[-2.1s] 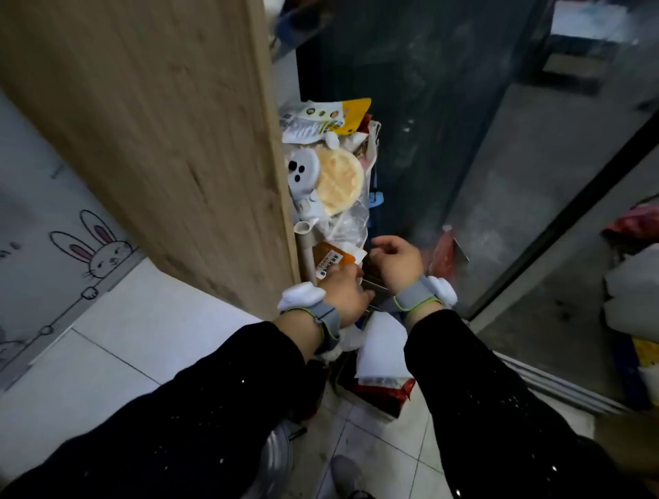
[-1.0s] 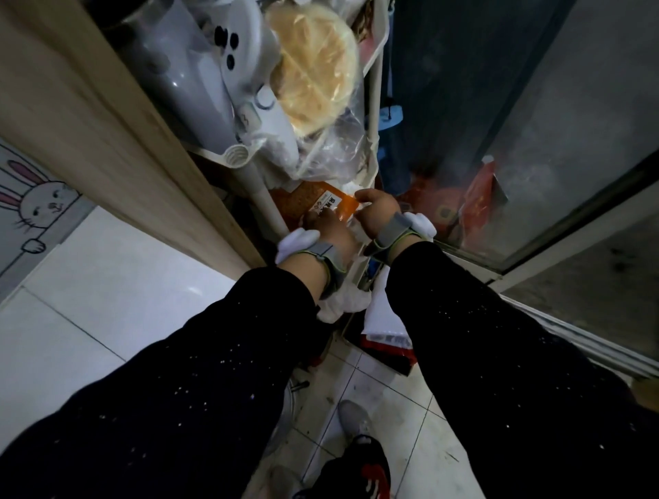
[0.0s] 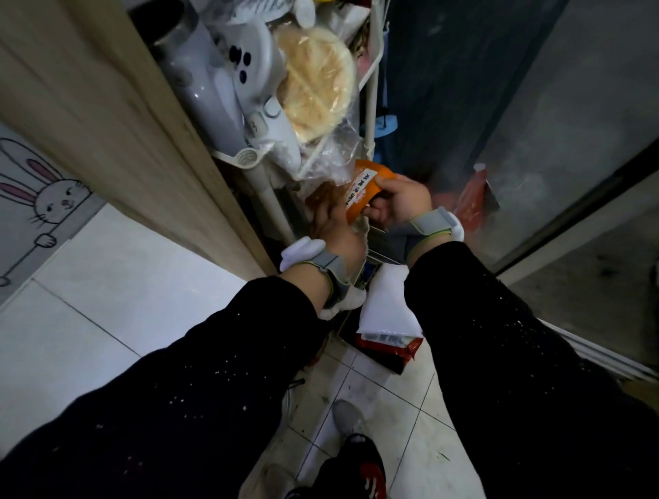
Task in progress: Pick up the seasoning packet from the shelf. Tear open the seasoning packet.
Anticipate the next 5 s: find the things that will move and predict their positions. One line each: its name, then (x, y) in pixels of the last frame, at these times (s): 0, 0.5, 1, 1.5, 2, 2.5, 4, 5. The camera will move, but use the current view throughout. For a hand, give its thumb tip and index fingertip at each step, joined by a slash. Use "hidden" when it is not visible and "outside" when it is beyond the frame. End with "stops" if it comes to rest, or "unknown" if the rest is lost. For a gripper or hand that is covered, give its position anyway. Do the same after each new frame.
orange seasoning packet: (352, 191) (399, 219) (261, 302) outside outside outside outside outside
left hand: (357, 221)/(336, 192) (371, 218)/(379, 203) (213, 202)/(248, 249) outside unknown
right hand: (373, 184)/(371, 179) (406, 188)/(409, 186) (283, 160)/(291, 197) outside unknown

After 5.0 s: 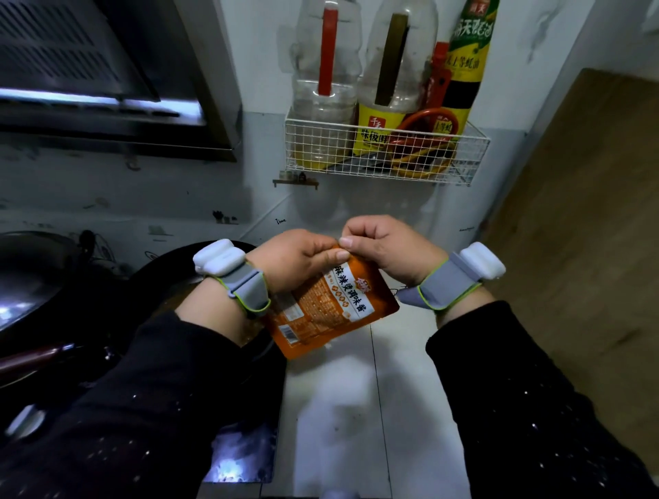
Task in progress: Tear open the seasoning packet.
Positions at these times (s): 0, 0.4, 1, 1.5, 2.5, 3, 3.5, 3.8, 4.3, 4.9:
orange seasoning packet: (327, 300) (325, 277) (326, 291) (328, 280) (337, 271) (337, 268) (309, 272) (301, 267) (294, 263) (264, 248)
left hand: (347, 251)/(340, 264) (340, 234)/(334, 239) (350, 259)/(338, 272) (347, 249)/(328, 269) (351, 247)/(346, 268) (350, 246)/(329, 265) (328, 235)/(309, 252) (317, 234)/(309, 242) (307, 245)/(306, 230) (253, 226)/(254, 230)
right hand: (337, 239)/(348, 253) (335, 220)/(336, 240) (322, 233)/(340, 243) (336, 217)/(353, 242) (350, 216)/(359, 237) (337, 251)/(349, 233) (323, 243)/(325, 235) (318, 224)/(321, 232) (323, 218)/(318, 210) (278, 206)/(284, 187)

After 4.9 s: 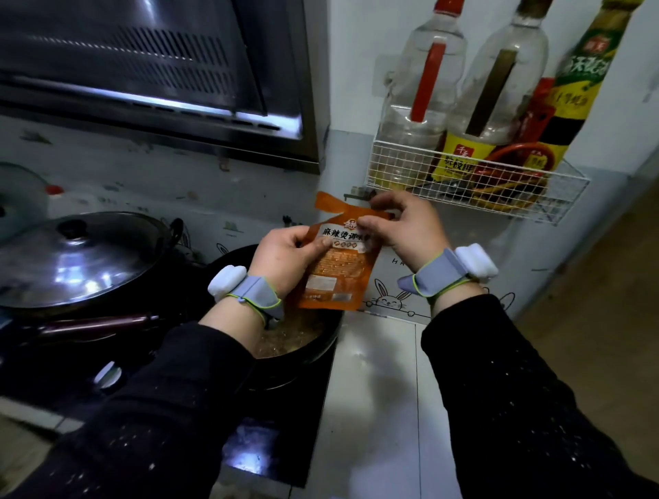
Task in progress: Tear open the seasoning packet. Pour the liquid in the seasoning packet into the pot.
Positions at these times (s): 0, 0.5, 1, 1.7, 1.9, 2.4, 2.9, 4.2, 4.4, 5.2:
orange seasoning packet: (338, 258) (330, 267) (329, 266) (321, 256) (322, 259) (294, 256) (269, 240) (236, 209) (238, 207) (245, 200)
left hand: (332, 237)/(332, 240) (328, 242)/(326, 247) (330, 240)/(332, 240) (321, 228)/(320, 233) (323, 235)/(325, 236) (291, 233)/(295, 229) (247, 245)/(234, 240) (206, 198)/(212, 196) (215, 193)/(219, 194) (230, 192)/(228, 183)
right hand: (358, 221)/(365, 204) (345, 230)/(343, 224) (341, 225)/(337, 196) (358, 227)/(369, 218) (359, 235)/(355, 210) (327, 229)/(330, 225) (290, 206)/(283, 199) (271, 251)/(276, 230) (272, 249)/(275, 229) (277, 241)/(282, 226)

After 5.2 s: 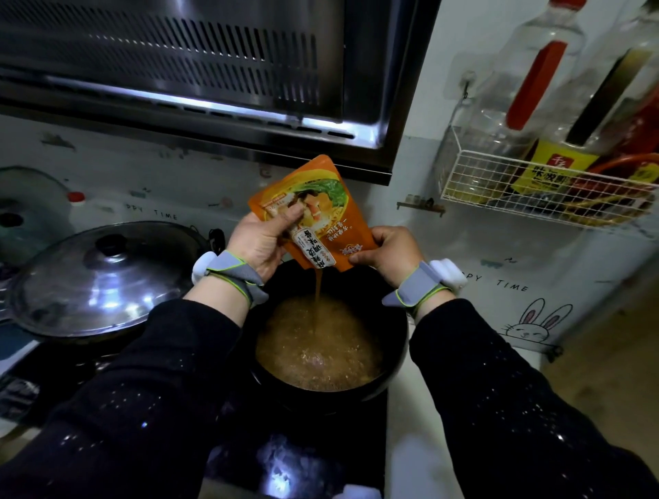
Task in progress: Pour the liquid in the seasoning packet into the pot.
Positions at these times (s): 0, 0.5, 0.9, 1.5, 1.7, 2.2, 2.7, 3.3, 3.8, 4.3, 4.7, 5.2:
orange seasoning packet: (314, 216) (316, 209) (321, 207) (321, 209) (324, 209) (328, 212) (332, 201) (337, 219) (335, 215) (332, 220) (334, 215) (336, 214)
left hand: (302, 209)/(298, 198) (287, 187)/(302, 186) (279, 183)/(298, 181) (293, 184)/(301, 180) (304, 190)/(311, 182) (318, 186)/(317, 182) (327, 202)/(327, 181) (344, 224)/(342, 212) (322, 198)/(333, 194) (303, 174)/(322, 201) (331, 204)/(331, 190) (342, 223)/(334, 205)
right hand: (346, 261)/(349, 243) (350, 257)/(355, 245) (353, 257)/(359, 243) (354, 261)/(359, 243) (361, 262)/(362, 242) (363, 263)/(363, 242) (367, 250)/(378, 236) (369, 272)/(363, 242) (371, 251)/(363, 239) (369, 251)/(360, 241) (359, 249)/(360, 244) (356, 251)/(366, 242)

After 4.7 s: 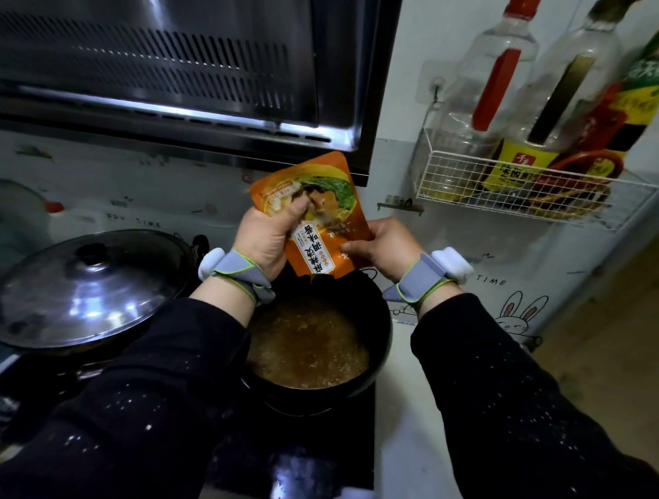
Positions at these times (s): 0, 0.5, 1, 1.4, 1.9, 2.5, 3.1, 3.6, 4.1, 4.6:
orange seasoning packet: (313, 216) (315, 215) (317, 213) (317, 211) (314, 218) (316, 215) (314, 214) (311, 217) (309, 226) (321, 234)
left hand: (309, 205)/(309, 192) (321, 223)/(313, 206) (299, 205)/(306, 204) (308, 216)/(308, 224) (316, 240)/(302, 215) (319, 249)/(302, 227) (320, 233)/(310, 211) (302, 205)/(298, 200) (314, 223)/(298, 205) (322, 212)/(312, 215)
right hand: (339, 248)/(340, 243) (337, 250)/(345, 241) (340, 248)/(342, 231) (340, 246)/(341, 229) (334, 256)/(337, 239) (333, 257)/(336, 242) (338, 252)/(338, 237) (325, 244)/(328, 238) (320, 258)/(327, 244) (331, 256)/(333, 245)

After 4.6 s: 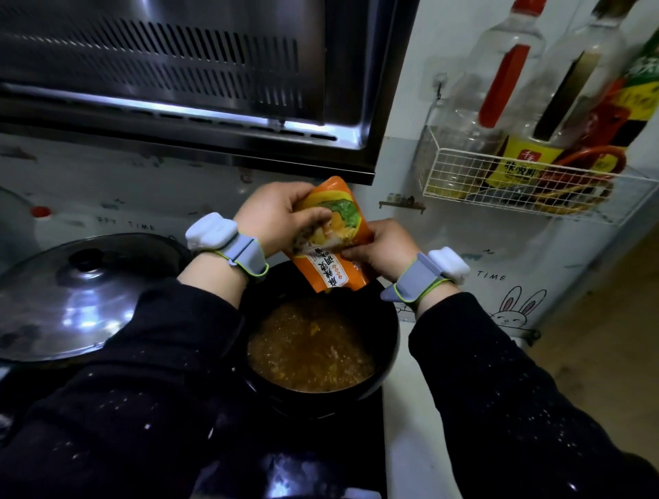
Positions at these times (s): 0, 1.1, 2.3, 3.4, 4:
orange seasoning packet: (329, 235) (334, 236) (326, 230) (315, 209) (312, 217)
left hand: (332, 212)/(321, 215) (324, 203)/(315, 213) (315, 198)/(318, 193) (320, 237)/(296, 250) (321, 249)/(309, 231)
right hand: (339, 257)/(341, 245) (316, 214)/(330, 217) (352, 258)/(347, 242) (343, 254)/(349, 244) (361, 249)/(345, 238)

